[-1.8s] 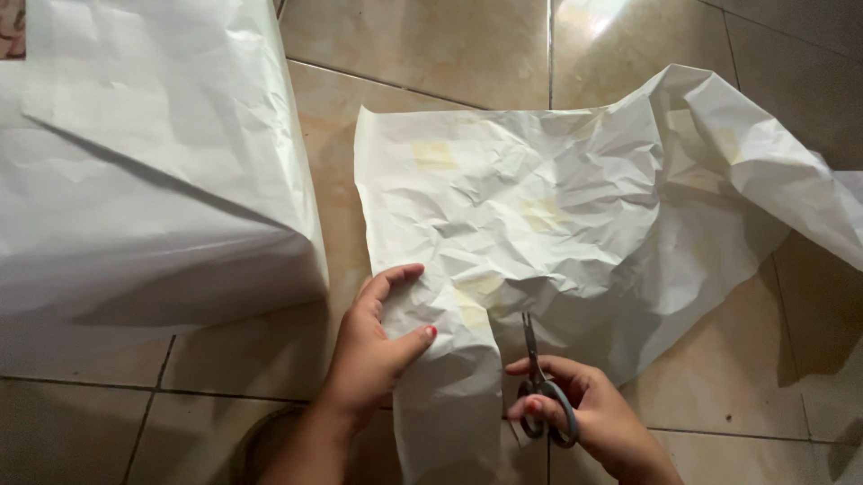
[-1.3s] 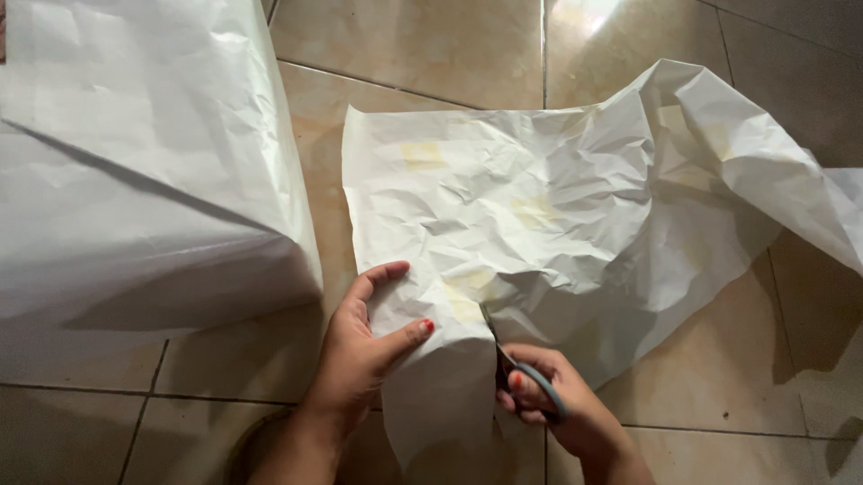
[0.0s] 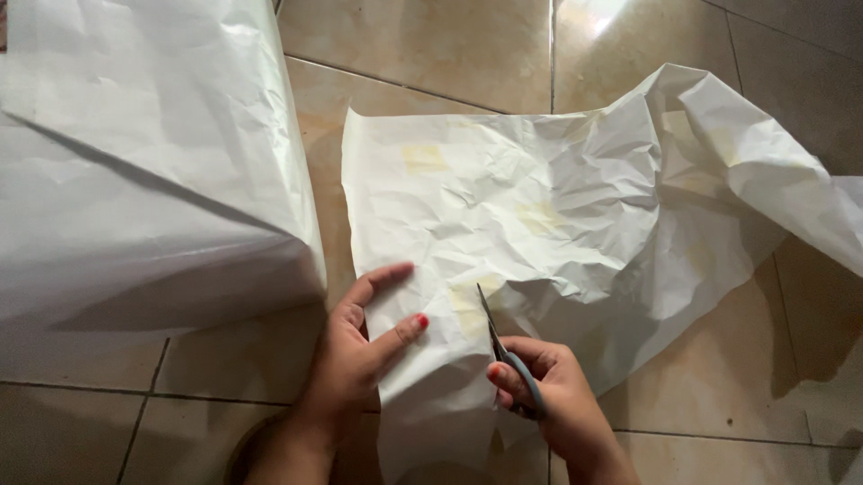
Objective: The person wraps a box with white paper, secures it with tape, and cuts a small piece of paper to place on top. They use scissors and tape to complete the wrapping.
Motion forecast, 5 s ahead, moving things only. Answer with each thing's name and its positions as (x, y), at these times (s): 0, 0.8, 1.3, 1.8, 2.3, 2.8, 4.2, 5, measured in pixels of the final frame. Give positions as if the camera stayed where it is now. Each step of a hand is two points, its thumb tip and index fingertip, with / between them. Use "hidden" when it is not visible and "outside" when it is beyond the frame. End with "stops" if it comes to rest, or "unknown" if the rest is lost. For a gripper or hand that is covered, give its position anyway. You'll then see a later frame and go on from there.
gray-handled scissors: (502, 353) (491, 384) (489, 377) (490, 366) (488, 353) (485, 340) (477, 305) (506, 333)
right hand: (490, 366)/(477, 356) (472, 400)/(467, 377) (471, 389)/(464, 373) (472, 376)/(461, 367) (472, 357)/(457, 359) (470, 345)/(456, 347) (465, 309)/(457, 323) (479, 347)/(477, 336)

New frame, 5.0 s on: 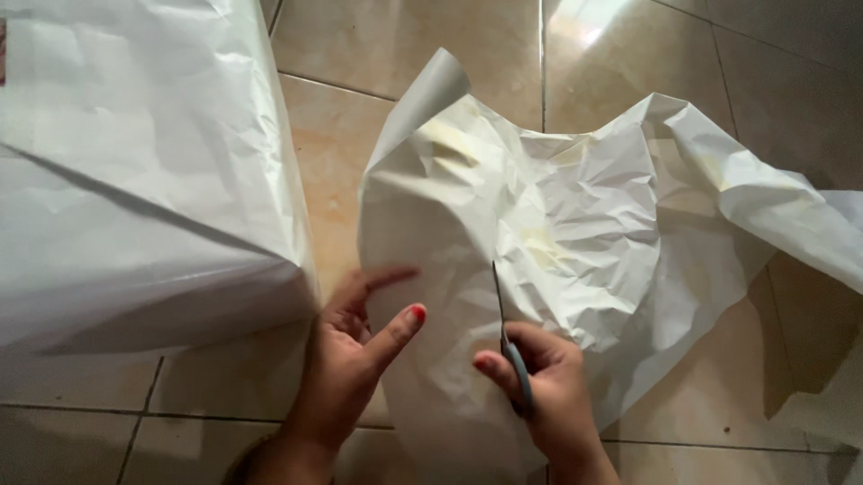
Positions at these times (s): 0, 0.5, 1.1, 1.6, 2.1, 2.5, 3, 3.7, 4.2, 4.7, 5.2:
gray-handled scissors: (507, 342) (507, 370) (502, 356) (501, 345) (501, 342) (496, 328) (489, 312) (490, 298) (486, 272) (494, 313) (493, 299)
large crumpled white paper sheet: (591, 253) (601, 257) (599, 256) (600, 256) (599, 254) (598, 251) (600, 259) (606, 253) (602, 253) (615, 255) (626, 252)
left hand: (425, 318)/(418, 266) (431, 327)/(401, 228) (432, 324)/(398, 226) (432, 329)/(400, 227) (431, 332)/(396, 228) (429, 331)/(395, 228) (427, 335)/(392, 229) (428, 341)/(395, 234) (431, 344)/(400, 237) (435, 303)/(408, 226) (434, 301)/(396, 202)
right hand: (479, 356)/(477, 344) (480, 387)/(474, 368) (478, 368)/(470, 359) (478, 356)/(467, 347) (481, 359)/(467, 343) (476, 341)/(467, 338) (471, 322)/(460, 323) (474, 310)/(464, 307) (470, 281)/(461, 282) (467, 327)/(465, 309) (478, 312)/(468, 299)

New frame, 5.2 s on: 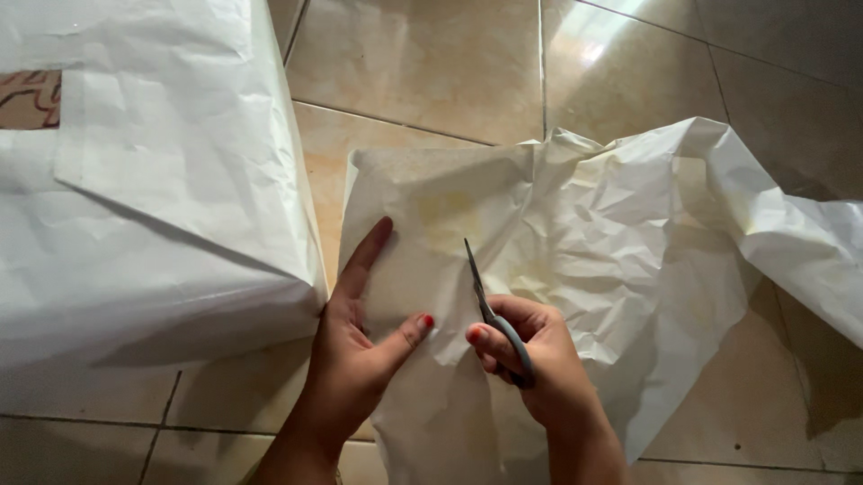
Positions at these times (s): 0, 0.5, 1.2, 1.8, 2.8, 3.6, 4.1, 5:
gray-handled scissors: (489, 315) (489, 310) (479, 285) (482, 276) (488, 300) (490, 301) (488, 299) (483, 270)
large crumpled white paper sheet: (614, 269) (607, 270) (608, 267) (617, 261) (617, 270) (626, 272) (625, 273) (649, 290)
left hand: (430, 318)/(393, 223) (429, 320)/(393, 226) (430, 319)/(370, 212) (433, 329)/(367, 212) (419, 290)/(404, 211) (431, 312)/(373, 202) (432, 319)/(374, 204) (440, 336)/(400, 213)
right hand: (474, 328)/(465, 316) (471, 321)/(463, 313) (462, 293)/(456, 296) (471, 285)/(461, 285) (474, 315)/(463, 299) (473, 322)/(461, 291) (476, 321)/(460, 297) (472, 284)/(457, 270)

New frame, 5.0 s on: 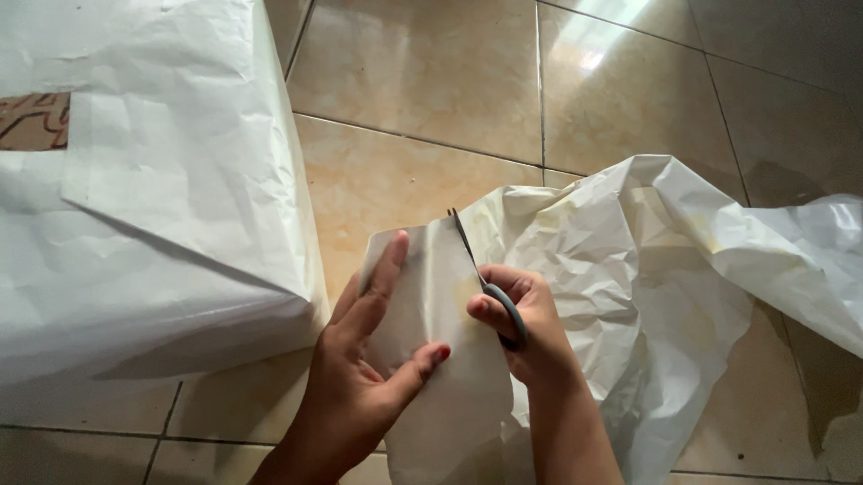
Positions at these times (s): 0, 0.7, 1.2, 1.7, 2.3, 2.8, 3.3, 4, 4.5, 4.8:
gray-handled scissors: (485, 284) hidden hidden hidden (489, 304) stops
white paper strip: (442, 344) (460, 317) (287, 165) outside outside outside outside hidden outside outside
left hand: (442, 353)/(402, 233) (447, 317)/(410, 191) outside outside outside outside outside unknown
right hand: (474, 300)/(460, 285) (509, 307)/(513, 304) (494, 312)/(476, 284) (375, 148)/(392, 111) outside/(33, 65) (157, 245)/(359, 125) (105, 401)/(297, 223) (182, 123)/(125, 79) (42, 146)/outside outside

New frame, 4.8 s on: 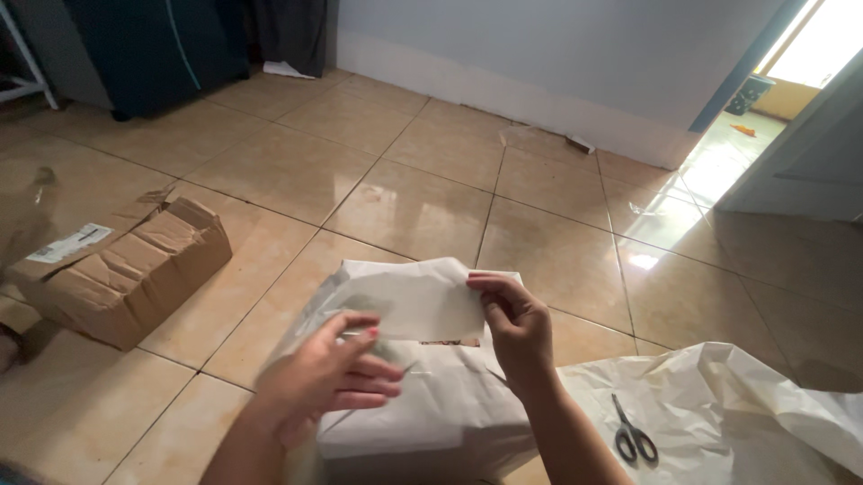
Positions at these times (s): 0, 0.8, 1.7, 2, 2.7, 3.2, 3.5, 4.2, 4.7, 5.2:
gray-handled scissors: (630, 431) (630, 431) (630, 431) (630, 431) (630, 431) (630, 431) (630, 431) (630, 431) (623, 431) (624, 414)
white paper strip: (405, 303) (451, 296) (444, 313) (445, 306) (439, 313) (450, 321) (470, 326) (602, 360) (628, 406) (576, 380)
left hand: (366, 328)/(366, 316) (435, 312)/(434, 250) (426, 344)/(431, 326) (444, 384)/(437, 326) (446, 390)/(443, 340) (411, 328)/(403, 310) (449, 339)/(441, 334) (607, 385)/(600, 371) (630, 408)/(625, 380) (571, 348)/(554, 313)
right hand: (483, 296)/(469, 285) (496, 310)/(507, 282) (476, 337)/(472, 304) (459, 371)/(458, 324) (465, 307)/(486, 287) (483, 319)/(510, 278) (511, 335)/(540, 285) (646, 426)/(642, 416) (629, 459)/(639, 447) (625, 423)/(613, 406)

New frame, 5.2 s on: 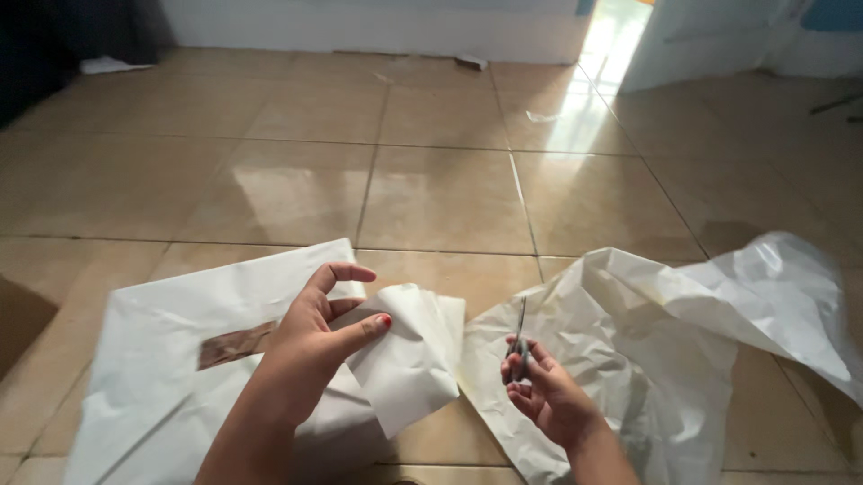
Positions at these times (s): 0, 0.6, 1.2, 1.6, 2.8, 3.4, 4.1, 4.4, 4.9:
gray-handled scissors: (518, 349) (412, 345) (356, 333) (303, 415) (390, 327) (327, 351) (343, 339) (378, 335) (323, 420)
white paper strip: (405, 353) (302, 358) (258, 337) (234, 323) (303, 336) (307, 353) (321, 335) (310, 315) (294, 301)
left hand: (385, 320)/(374, 278) (242, 323)/(204, 293) (236, 348)/(224, 292) (234, 352)/(214, 288) (235, 363)/(248, 337) (254, 366)/(253, 367) (230, 405)/(235, 340) (230, 401)/(215, 321) (223, 392)/(196, 303)
right hand: (515, 360)/(509, 342) (383, 343)/(425, 317) (328, 344)/(346, 316) (279, 438)/(295, 446) (387, 301)/(398, 263) (312, 358)/(324, 304) (332, 352)/(354, 288) (353, 379)/(359, 360) (314, 446)/(325, 474)

